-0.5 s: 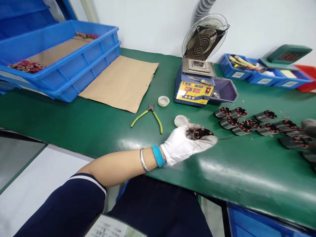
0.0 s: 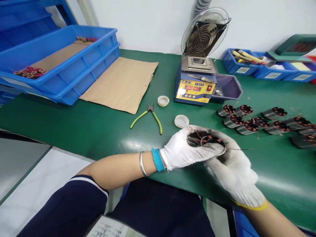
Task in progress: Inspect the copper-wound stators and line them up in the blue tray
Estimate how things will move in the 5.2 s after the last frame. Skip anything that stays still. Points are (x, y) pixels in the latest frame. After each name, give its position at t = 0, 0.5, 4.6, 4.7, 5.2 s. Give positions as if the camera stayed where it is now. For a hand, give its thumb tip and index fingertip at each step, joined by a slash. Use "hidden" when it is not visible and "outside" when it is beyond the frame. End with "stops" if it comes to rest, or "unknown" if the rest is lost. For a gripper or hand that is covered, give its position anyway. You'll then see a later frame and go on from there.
copper-wound metal stator: (211, 144) (224, 139) outside outside hidden
left hand: (220, 148)/(211, 133) (209, 133)/(196, 130) (202, 155)/(192, 141) (202, 156)/(192, 142) (205, 161)/(200, 150)
right hand: (200, 149)/(205, 131) (209, 140)/(218, 126) unknown

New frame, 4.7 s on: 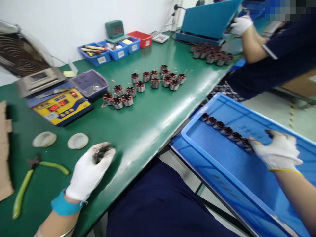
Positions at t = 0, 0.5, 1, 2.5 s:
copper-wound metal stator: (118, 103) (118, 104) (96, 159) (70, 192)
left hand: (116, 151)/(110, 145) (121, 152)/(118, 144) (100, 139)/(120, 146) (92, 156)/(102, 154)
right hand: (245, 131)/(259, 125) (123, 108)/(123, 99) (109, 158)/(114, 150) unknown

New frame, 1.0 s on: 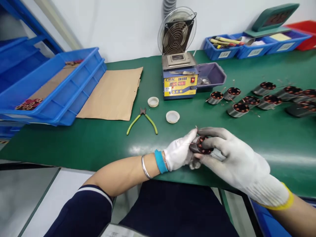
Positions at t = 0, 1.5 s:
copper-wound metal stator: (201, 145) (207, 161)
left hand: (195, 128)/(208, 147) (212, 143)/(209, 146)

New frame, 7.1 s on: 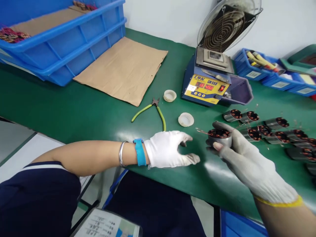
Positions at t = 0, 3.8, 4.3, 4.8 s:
left hand: (200, 158)/(194, 143) (171, 148)/(170, 140) unknown

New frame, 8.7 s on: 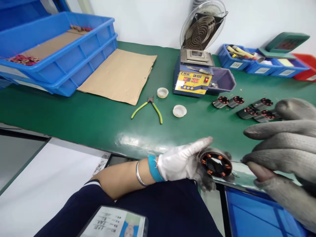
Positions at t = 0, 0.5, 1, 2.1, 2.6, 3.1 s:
copper-wound metal stator: (215, 164) (196, 145) (181, 129) (202, 162) (213, 161) (198, 137)

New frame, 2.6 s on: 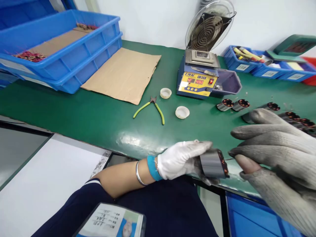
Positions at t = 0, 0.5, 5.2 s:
copper-wound metal stator: (214, 164) (201, 140) outside
left hand: (216, 143)/(217, 154) (205, 138)/(192, 126) unknown

